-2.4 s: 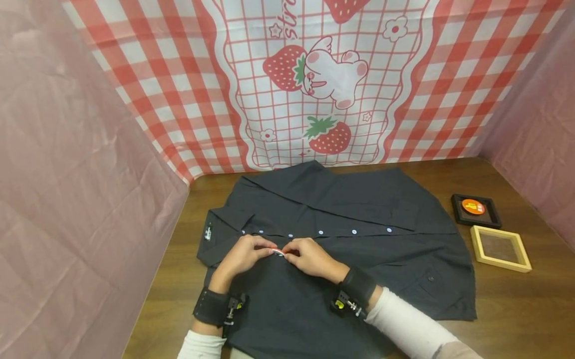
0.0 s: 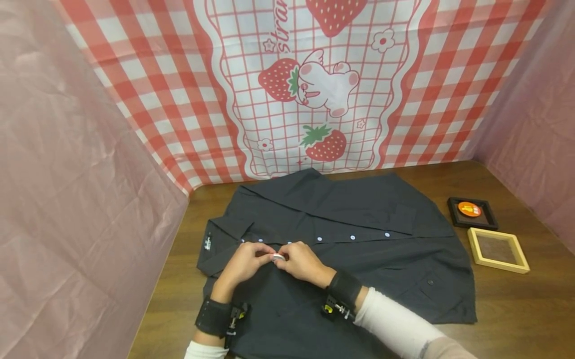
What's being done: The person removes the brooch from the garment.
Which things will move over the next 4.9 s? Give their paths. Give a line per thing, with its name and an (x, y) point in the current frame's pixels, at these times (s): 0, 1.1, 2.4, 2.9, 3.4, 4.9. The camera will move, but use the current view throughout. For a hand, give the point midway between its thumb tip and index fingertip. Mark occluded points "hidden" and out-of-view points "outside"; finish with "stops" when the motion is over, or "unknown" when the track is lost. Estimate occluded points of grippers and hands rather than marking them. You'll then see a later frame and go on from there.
round red-orange brooch with white back: (278, 256) (279, 256) (284, 254) (284, 251) stops
right hand: (283, 260) (287, 257) (292, 249) (292, 247) stops

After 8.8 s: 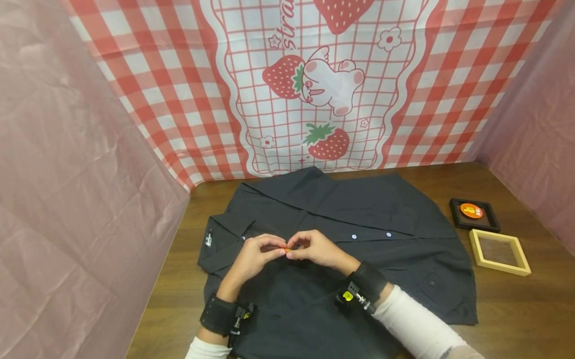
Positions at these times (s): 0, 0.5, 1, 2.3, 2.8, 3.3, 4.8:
round red-orange brooch with white back: (287, 249) (288, 249) (293, 248) (306, 238) (315, 235) (328, 231) (362, 221)
right hand: (292, 252) (294, 252) (297, 250) (310, 242) (319, 238) (331, 233) (364, 224)

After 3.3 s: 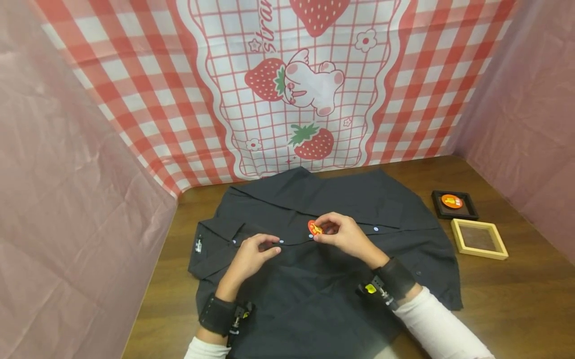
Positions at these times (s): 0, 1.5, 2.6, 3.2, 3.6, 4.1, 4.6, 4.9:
round red-orange brooch with white back: (315, 228) (347, 217) (380, 215) (409, 213) (419, 216) (435, 217) (450, 219) (459, 222)
right hand: (319, 231) (350, 220) (384, 217) (411, 216) (422, 218) (436, 218) (450, 220) (458, 223)

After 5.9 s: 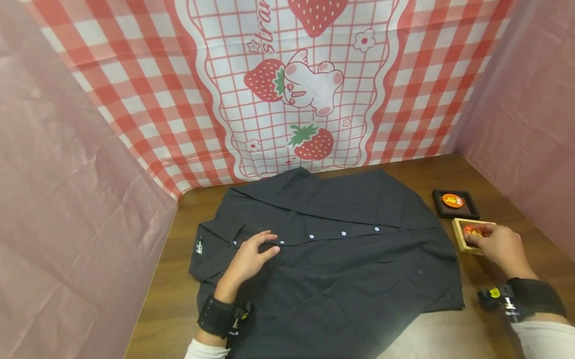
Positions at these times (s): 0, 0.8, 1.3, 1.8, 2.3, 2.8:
round red-orange brooch with white back: (473, 233) (474, 237) (475, 238) (476, 234) (481, 238) (487, 242)
right hand: (474, 232) (476, 237) (476, 237) (468, 231) (458, 226) unknown

